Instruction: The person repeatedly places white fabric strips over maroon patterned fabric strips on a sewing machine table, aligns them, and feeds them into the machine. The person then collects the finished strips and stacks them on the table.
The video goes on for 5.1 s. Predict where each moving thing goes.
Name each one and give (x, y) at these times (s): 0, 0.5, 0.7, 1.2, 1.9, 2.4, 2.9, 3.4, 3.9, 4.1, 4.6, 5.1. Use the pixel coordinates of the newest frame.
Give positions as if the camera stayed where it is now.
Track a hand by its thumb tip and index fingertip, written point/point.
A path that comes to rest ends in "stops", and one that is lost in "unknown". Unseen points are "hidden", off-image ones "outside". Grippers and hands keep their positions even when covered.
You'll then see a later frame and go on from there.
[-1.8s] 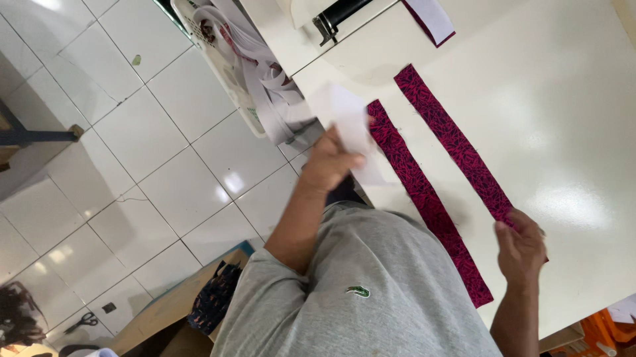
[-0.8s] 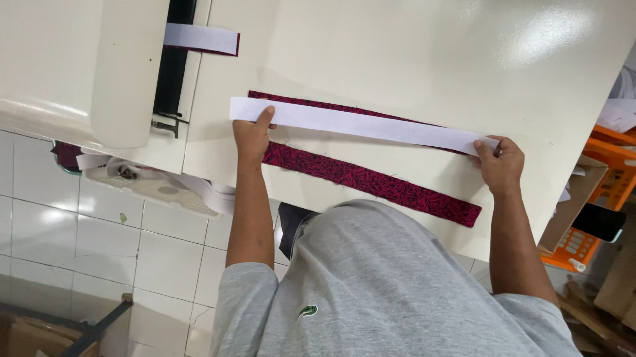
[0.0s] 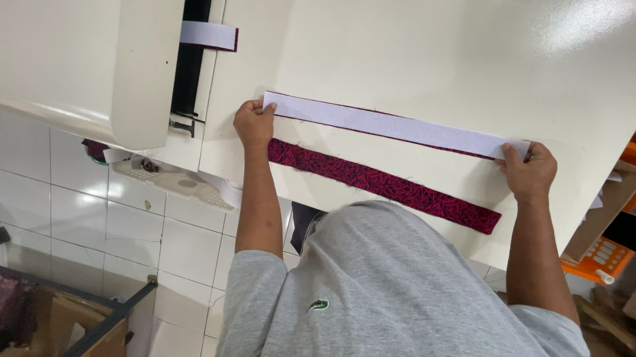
white fabric strip: (396, 126) (399, 127) (399, 126) (399, 127) (394, 128) (394, 127) (391, 126) (371, 119) (309, 76) (296, 68) (287, 66) (273, 53)
maroon patterned fabric strip: (396, 139) (396, 139) (396, 139) (396, 139) (396, 139) (396, 139) (396, 139) (367, 130) (304, 86) (290, 77) (282, 74) (270, 64)
left hand: (272, 104)/(263, 106) (278, 107)/(261, 107) (278, 107)/(260, 106) (292, 113)/(281, 105) (321, 115)/(280, 101) (322, 114)/(281, 99) (319, 114)/(279, 99) (296, 100)/(269, 85) (230, 59)/(201, 44) (215, 50)/(188, 37) (218, 37)/(176, 34) (335, 94)/(296, 62)
right hand: (508, 145)/(512, 147) (512, 144)/(517, 147) (513, 145)/(518, 146) (511, 144)/(515, 147) (507, 155)/(527, 148) (505, 158)/(527, 152) (510, 155)/(525, 157) (532, 164)/(538, 165) (530, 160)/(534, 160) (530, 158)/(534, 158) (530, 161)/(533, 162) (528, 160)/(531, 164)

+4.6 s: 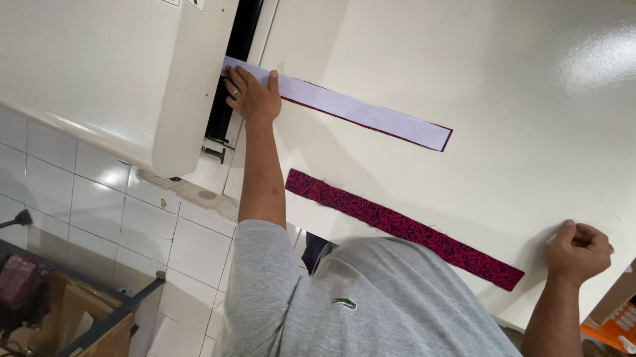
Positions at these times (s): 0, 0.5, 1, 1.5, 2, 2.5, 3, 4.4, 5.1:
white fabric strip: (333, 102) (323, 94) (310, 84) stops
maroon patterned fabric strip: (329, 113) (321, 106) (306, 93) stops
maroon patterned fabric strip: (403, 227) (403, 227) (403, 227) (410, 214) (413, 219) (392, 190) (433, 157) (439, 160) (439, 160)
white fabric strip: hidden hidden hidden hidden hidden hidden hidden (233, 200) (201, 215)
left hand: (275, 73)/(236, 67) (380, 142)/(347, 106) (306, 170)/(285, 165) (304, 172)/(297, 169) (312, 183)/(313, 180) (303, 147)/(305, 147) (329, 120)/(311, 106) (258, 222)/(254, 225) (208, 237)/(211, 224)
right hand: (571, 231)/(574, 232) (568, 229)/(571, 233) (573, 219)/(575, 223) (571, 214)/(572, 218) (558, 208)/(560, 210) (447, 232)/(453, 227) (542, 203)/(568, 197) (579, 257)/(609, 267) (587, 253)/outside

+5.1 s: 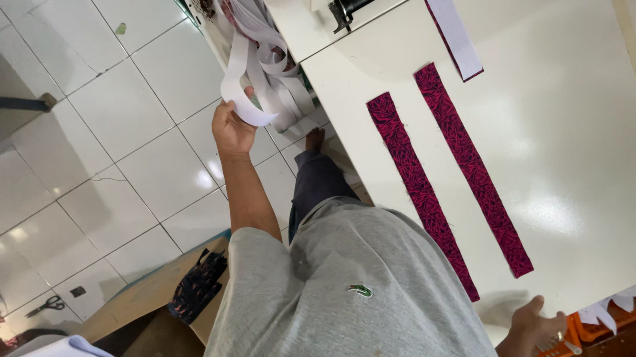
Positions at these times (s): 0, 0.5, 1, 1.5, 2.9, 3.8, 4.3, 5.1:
white fabric strip: (235, 71) (380, 185) (445, 162) (503, 164) (513, 175) (518, 177) (517, 178) (503, 174)
left hand: (231, 103)/(238, 89) (441, 226)/(468, 212) (423, 111)/(436, 104) (464, 73)/(454, 68) (454, 74)/(437, 53) (453, 76)/(446, 40) (451, 79)/(446, 50) (439, 57)/(434, 49)
right hand: (539, 295)/(569, 313) (429, 241)/(434, 228) (497, 251)/(495, 244) (551, 248)/(544, 247) (559, 253)/(560, 256) (563, 257)/(563, 260) (563, 258)/(564, 260) (554, 256)/(559, 262)

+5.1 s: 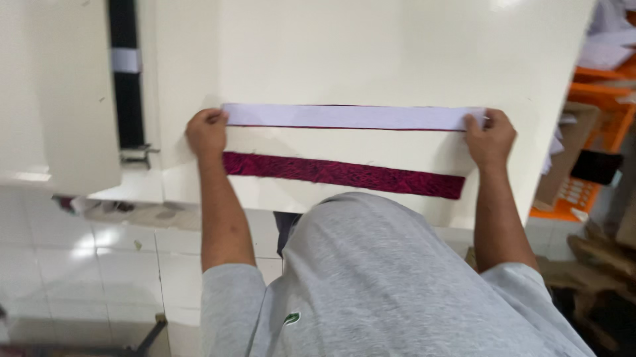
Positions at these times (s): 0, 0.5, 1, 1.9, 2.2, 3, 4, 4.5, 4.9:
maroon patterned fabric strip: (353, 128) (353, 128) (353, 128) (353, 128) (353, 128) (353, 128) (218, 104) (210, 103) (200, 97)
white fabric strip: (353, 117) (353, 122) (360, 117) (361, 118) (364, 119) (357, 119) (240, 89) (228, 90) (212, 84)
left hand: (226, 113)/(219, 113) (224, 122)/(219, 124) (221, 113)/(214, 115) (275, 122)/(252, 108) (288, 123)/(254, 112) (290, 121)/(247, 116) (162, 86)/(126, 86) (149, 80)/(111, 86) (235, 95)/(190, 82)
right hand: (471, 116)/(484, 113) (473, 122)/(482, 122) (478, 120)/(487, 122) (480, 120)/(491, 119) (483, 124)/(495, 121) (483, 122)/(492, 124) stops

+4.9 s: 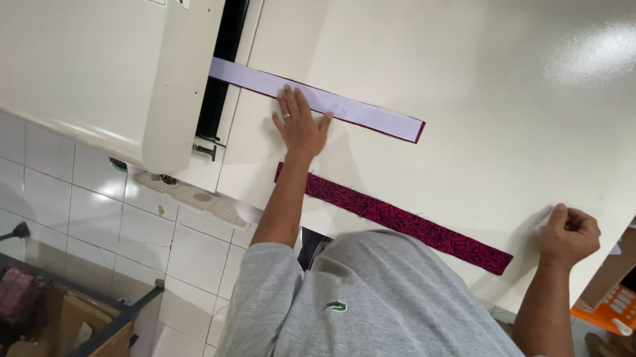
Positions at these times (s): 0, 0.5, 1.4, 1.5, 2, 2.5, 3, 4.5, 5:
maroon patterned fabric strip: (310, 110) (304, 100) (293, 93) (293, 93) (293, 93) (293, 93) (293, 93) hidden hidden
white fabric strip: (313, 98) (307, 89) (297, 83) (297, 83) (297, 83) (297, 83) (297, 83) hidden hidden
left hand: (330, 113)/(294, 90) (420, 157)/(400, 119) (299, 168)/(287, 169) (298, 163)/(286, 164) (295, 164)/(293, 166) (295, 176)/(281, 165) (289, 266)/(274, 258) outside outside
right hand: (562, 214)/(564, 215) (558, 208)/(559, 213) (561, 196)/(563, 200) (560, 197)/(563, 201) (562, 198)/(564, 202) (562, 199)/(562, 204) (468, 192)/(473, 194) (137, 300)/(140, 291) (161, 250)/(162, 235)

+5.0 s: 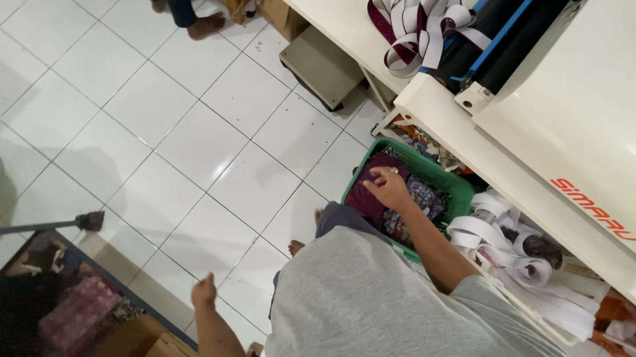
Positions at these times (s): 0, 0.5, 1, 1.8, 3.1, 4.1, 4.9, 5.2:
bunch of white and maroon fused strips: (419, 30) (447, 100) (394, 113) (401, 137) (402, 97) hidden hidden hidden
left hand: (213, 265)/(214, 278) (242, 260)/(241, 269) (205, 231)/(204, 236) (241, 205)/(232, 209) (357, 217)/(341, 206) (395, 240)/(386, 227) (446, 234)/(442, 233) (502, 243)/(498, 239)
right hand: (365, 184)/(372, 172) (439, 115)/(474, 106) (366, 136)/(392, 120) (379, 170)/(384, 159) (329, 330)/(318, 334) (332, 345)/(320, 347) outside (440, 347)/(439, 348)

